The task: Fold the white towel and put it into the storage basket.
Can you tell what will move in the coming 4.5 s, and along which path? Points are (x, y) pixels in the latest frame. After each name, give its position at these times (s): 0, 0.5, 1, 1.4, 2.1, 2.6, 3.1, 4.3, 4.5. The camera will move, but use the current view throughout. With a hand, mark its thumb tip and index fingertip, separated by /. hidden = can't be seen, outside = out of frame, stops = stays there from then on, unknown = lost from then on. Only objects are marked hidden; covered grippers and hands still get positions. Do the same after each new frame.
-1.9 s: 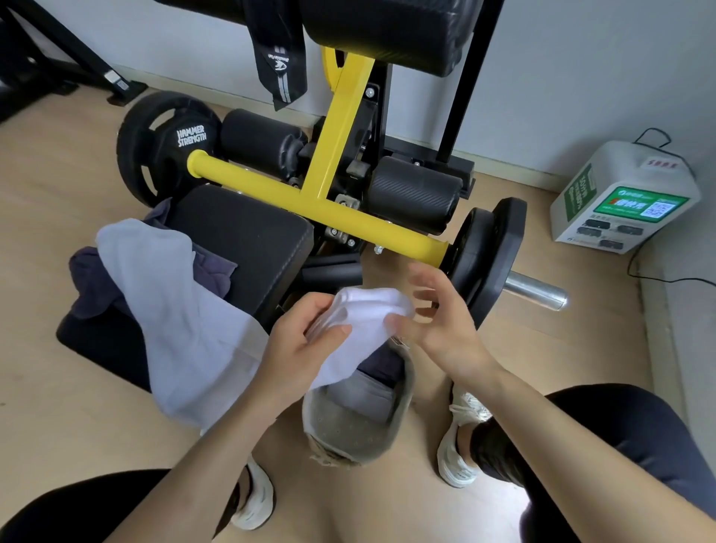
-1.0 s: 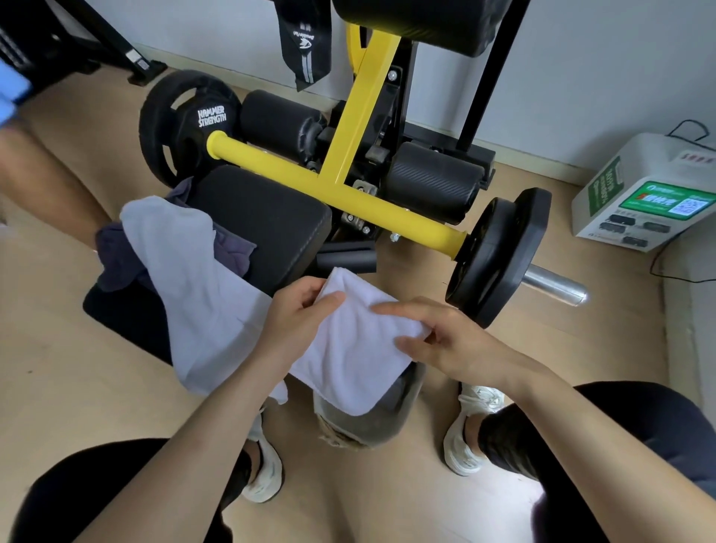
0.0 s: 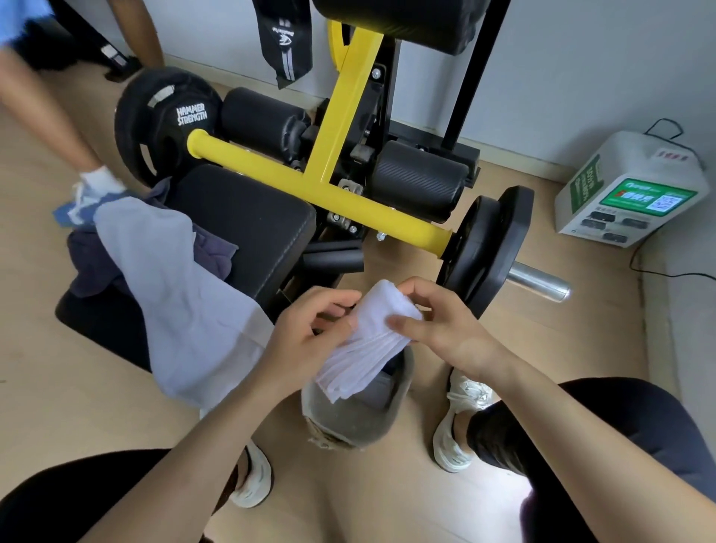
white towel: (367, 339) (376, 339) (354, 392) (348, 399) (338, 408) (338, 407) (347, 413) stops
white towel: (181, 302) (181, 302) (181, 302) (181, 302) (181, 302) (181, 302) (181, 302) (178, 308) (195, 322)
left hand: (352, 319)/(360, 295) (375, 365)/(365, 322) (343, 393)/(329, 358) (331, 395)/(317, 367) (315, 394)/(304, 378) (308, 395)/(305, 379) (320, 401)/(321, 387) (187, 330)/(177, 330) (182, 336)/(175, 318)
right hand: (388, 320)/(391, 306) (399, 318)/(402, 288) (374, 411)/(364, 373) (373, 410)/(356, 380) (354, 428)/(325, 395) (354, 426)/(329, 392) (361, 393)/(365, 387) (208, 308)/(162, 291) (216, 305)/(211, 289)

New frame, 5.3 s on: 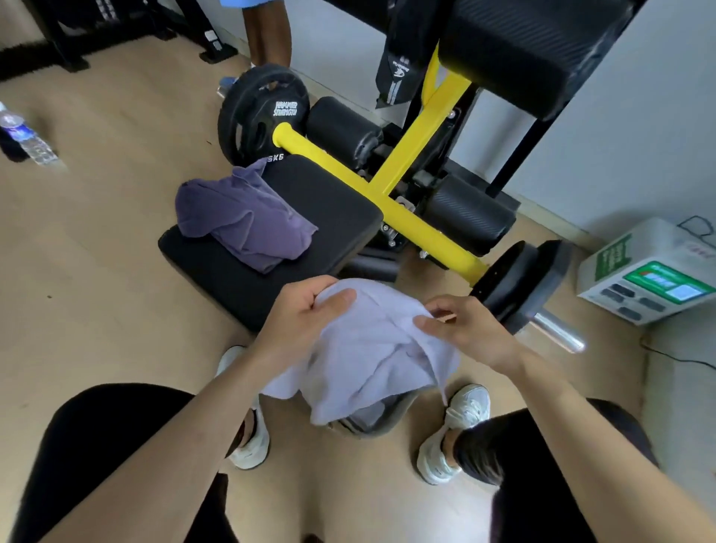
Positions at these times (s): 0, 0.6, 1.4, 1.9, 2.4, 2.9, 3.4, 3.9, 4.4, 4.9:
white towel: (369, 349) (363, 346) (356, 312) (371, 321) (361, 343) (370, 344) (353, 303) (385, 366) (399, 329) (420, 305)
left hand: (350, 294)/(347, 315) (389, 303)/(372, 327) (323, 251)/(314, 281) (319, 253)/(321, 270) (392, 305)/(384, 320) (378, 287)/(375, 303) (317, 241)/(313, 267) (388, 317)/(388, 329) (400, 309)/(379, 317) (386, 301)/(390, 304)
right hand: (414, 317)/(425, 327) (384, 327)/(390, 322) (429, 330)/(434, 331) (453, 311)/(455, 308) (398, 330)/(397, 311) (398, 340)/(398, 332) (425, 320)/(429, 324) (402, 327)/(401, 316) (430, 292)/(433, 297) (468, 278)/(472, 272)

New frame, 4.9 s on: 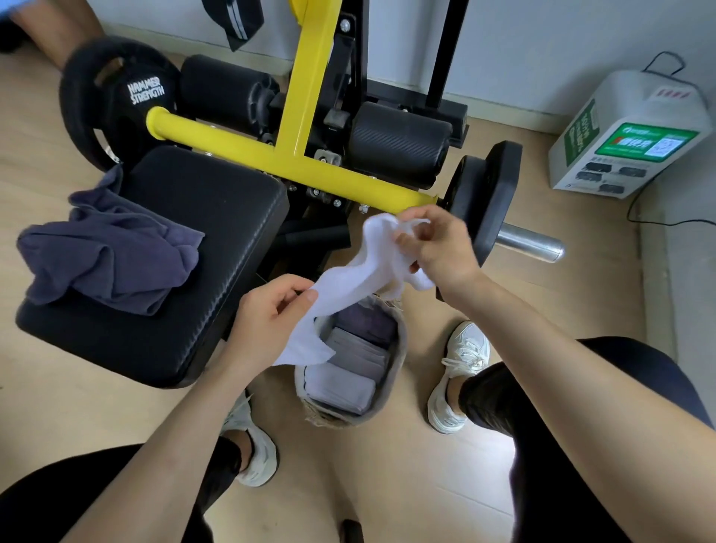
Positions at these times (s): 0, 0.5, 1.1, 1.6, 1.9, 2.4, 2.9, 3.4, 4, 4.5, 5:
white towel: (352, 282) (337, 353) (348, 282) (322, 306) (331, 316) (336, 322) (316, 296) (312, 280) (330, 274) (321, 267) (345, 286)
left hand: (309, 293)/(316, 296) (330, 307)/(337, 310) (300, 283)/(305, 282) (298, 268)/(307, 263) (312, 278)/(319, 267) (328, 288)/(332, 277) (240, 248)/(256, 245) (200, 247)/(207, 241) (218, 250)/(229, 245) (221, 251)/(233, 247) (282, 266)/(287, 260)
right hand: (399, 231)/(401, 222) (338, 307)/(331, 306) (375, 241)/(375, 248) (348, 281)/(332, 259) (333, 276)/(333, 279) (329, 290)/(346, 290) (376, 301)/(391, 296) (423, 243)/(428, 242) (437, 227)/(431, 227) (441, 217)/(440, 218) (383, 243)/(387, 247)

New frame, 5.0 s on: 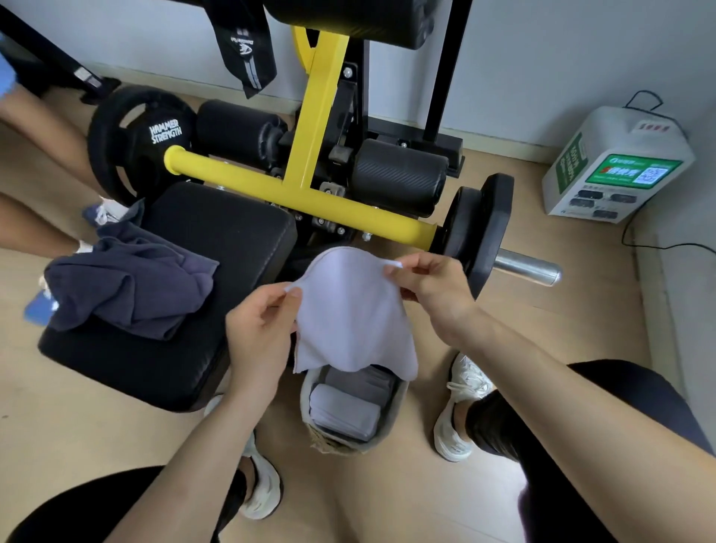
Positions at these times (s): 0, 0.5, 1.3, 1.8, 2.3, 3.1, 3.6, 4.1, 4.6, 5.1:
white towel: (351, 311) (337, 318) (338, 321) (359, 323) (347, 343) (291, 307) (333, 296) (344, 310) (334, 307) (335, 305)
left hand: (292, 292)/(297, 287) (330, 301)/(333, 292) (306, 297)/(308, 290) (339, 326)/(334, 299) (342, 311)/(341, 312) (203, 255)/(219, 259) (257, 283)/(261, 275) (330, 307)/(330, 301) (339, 309)/(325, 294) (320, 308)/(315, 293)
right hand: (387, 270)/(390, 273) (356, 306)/(340, 300) (375, 288)/(381, 281) (361, 300)/(357, 290) (359, 319)/(352, 306) (380, 347)/(374, 338) (402, 264)/(403, 272) (356, 291)/(350, 286) (351, 314)/(332, 288) (355, 305)/(357, 241)

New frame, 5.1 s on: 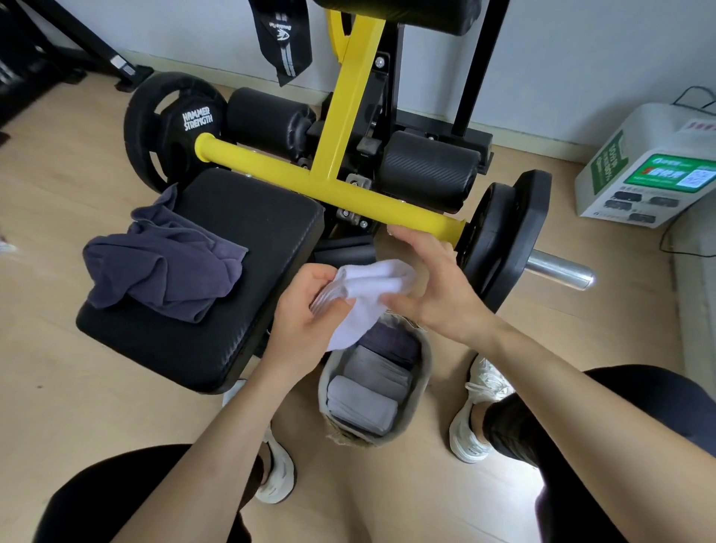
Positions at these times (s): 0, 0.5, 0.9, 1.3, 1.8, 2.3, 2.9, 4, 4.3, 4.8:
white towel: (364, 297) (347, 324) (348, 326) (368, 325) (372, 320) (372, 297) (366, 308) (343, 370) (362, 383) (366, 393)
left hand: (348, 299)/(344, 283) (320, 283)/(319, 275) (322, 288)/(322, 276) (361, 320)/(365, 292) (367, 337)/(367, 287) (340, 312)/(330, 272) (341, 294)/(336, 302) (346, 381)/(339, 341) (372, 384)/(344, 360) (379, 387)/(346, 381)
right hand: (383, 297)/(388, 233) (380, 311)/(363, 275) (389, 317)/(362, 294) (392, 304)/(380, 288) (388, 289)/(390, 284) (416, 269)/(411, 269) (399, 278)/(399, 265) (416, 351)/(408, 337) (437, 405)/(427, 375) (411, 410)/(419, 359)

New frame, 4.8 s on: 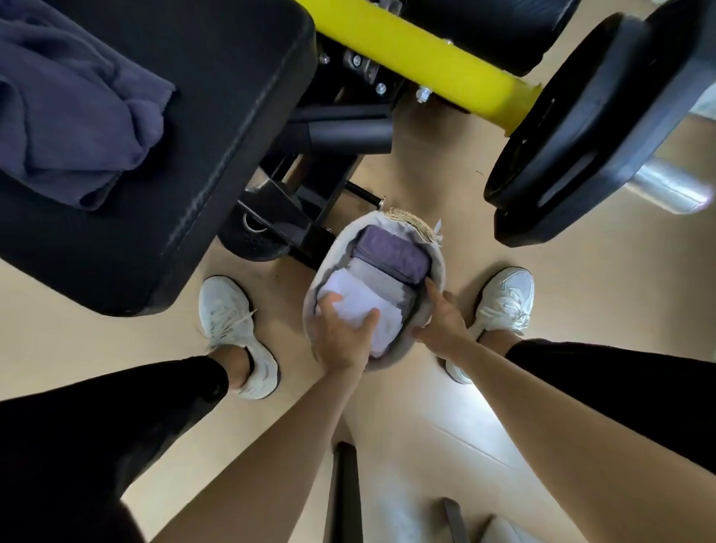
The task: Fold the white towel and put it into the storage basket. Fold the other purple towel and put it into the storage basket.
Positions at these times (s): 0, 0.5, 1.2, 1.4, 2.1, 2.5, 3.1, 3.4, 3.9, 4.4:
purple towel: (73, 112) (73, 112) (73, 112) (73, 112) (73, 112) (80, 98) (242, 105) (399, 206) (391, 235) (347, 218)
left hand: (377, 307)/(338, 295) (386, 326)/(365, 293) (385, 310)/(357, 274) (370, 313)/(350, 277) (253, 265)/(270, 238) (121, 177)/(76, 143) (272, 185)/(266, 163) (340, 181)/(349, 203) (361, 161)/(367, 197) (223, 68)/(247, 122)
right hand: (410, 333)/(428, 278) (422, 318)/(429, 268) (427, 317)/(428, 274) (423, 317)/(424, 275) (416, 253)/(407, 240) (195, 160)/(178, 104) (339, 155)/(365, 175) (467, 147)/(474, 197) (426, 216)/(405, 152) (415, 228)/(434, 225)

